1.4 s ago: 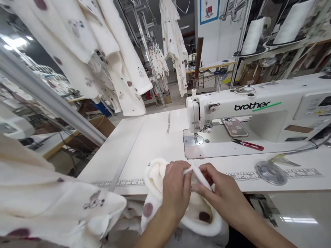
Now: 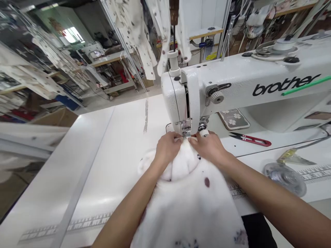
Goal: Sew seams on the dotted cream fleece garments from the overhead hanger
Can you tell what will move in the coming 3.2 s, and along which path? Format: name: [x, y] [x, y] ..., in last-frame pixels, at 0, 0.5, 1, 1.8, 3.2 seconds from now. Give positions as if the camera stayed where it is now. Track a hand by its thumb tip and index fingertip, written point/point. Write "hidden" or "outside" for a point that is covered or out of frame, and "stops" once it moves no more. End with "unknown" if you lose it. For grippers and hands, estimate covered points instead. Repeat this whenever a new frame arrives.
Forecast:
dotted cream fleece garment: [189, 200] [188, 190] [189, 197] stops
left hand: [179, 140]/[182, 140] [178, 138]/[179, 140] [178, 137]/[178, 139] [177, 136]/[177, 134] [177, 137]/[177, 136]
right hand: [195, 140]/[194, 141] [193, 139]/[194, 143] [194, 138]/[193, 139] [196, 132]/[194, 134] [198, 132]/[197, 134]

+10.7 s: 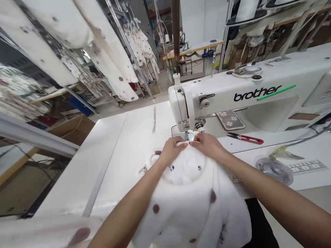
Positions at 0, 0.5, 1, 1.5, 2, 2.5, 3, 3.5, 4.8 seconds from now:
dotted cream fleece garment: [194, 200] [194, 196] [194, 186] [193, 191] [194, 192] [191, 189] stops
left hand: [186, 144]/[186, 147] [183, 139]/[186, 140] [182, 137]/[183, 139] stops
right hand: [193, 143]/[197, 147] [195, 139]/[195, 140] [196, 138]/[195, 141] [195, 137]/[195, 139] [194, 136]/[195, 139] [194, 136]/[194, 138] [193, 134]/[193, 135] [192, 134]/[193, 137] [199, 128]/[200, 136]

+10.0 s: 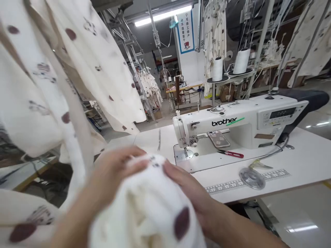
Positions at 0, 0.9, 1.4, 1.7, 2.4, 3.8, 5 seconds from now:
dotted cream fleece garment: [147, 210] outside [194, 246] [191, 229] [194, 215] [197, 204] [198, 211]
right hand: [174, 191]/[169, 197] [185, 199]/[192, 204] [186, 200]/[190, 202] [191, 173]/[189, 178] [191, 154]/[193, 156] [193, 152]/[193, 155] [192, 150]/[192, 152]

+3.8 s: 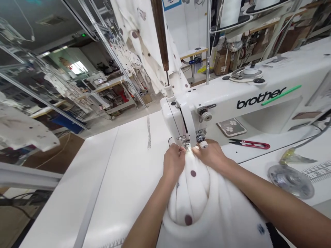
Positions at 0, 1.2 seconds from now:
dotted cream fleece garment: [207, 210] [210, 221]

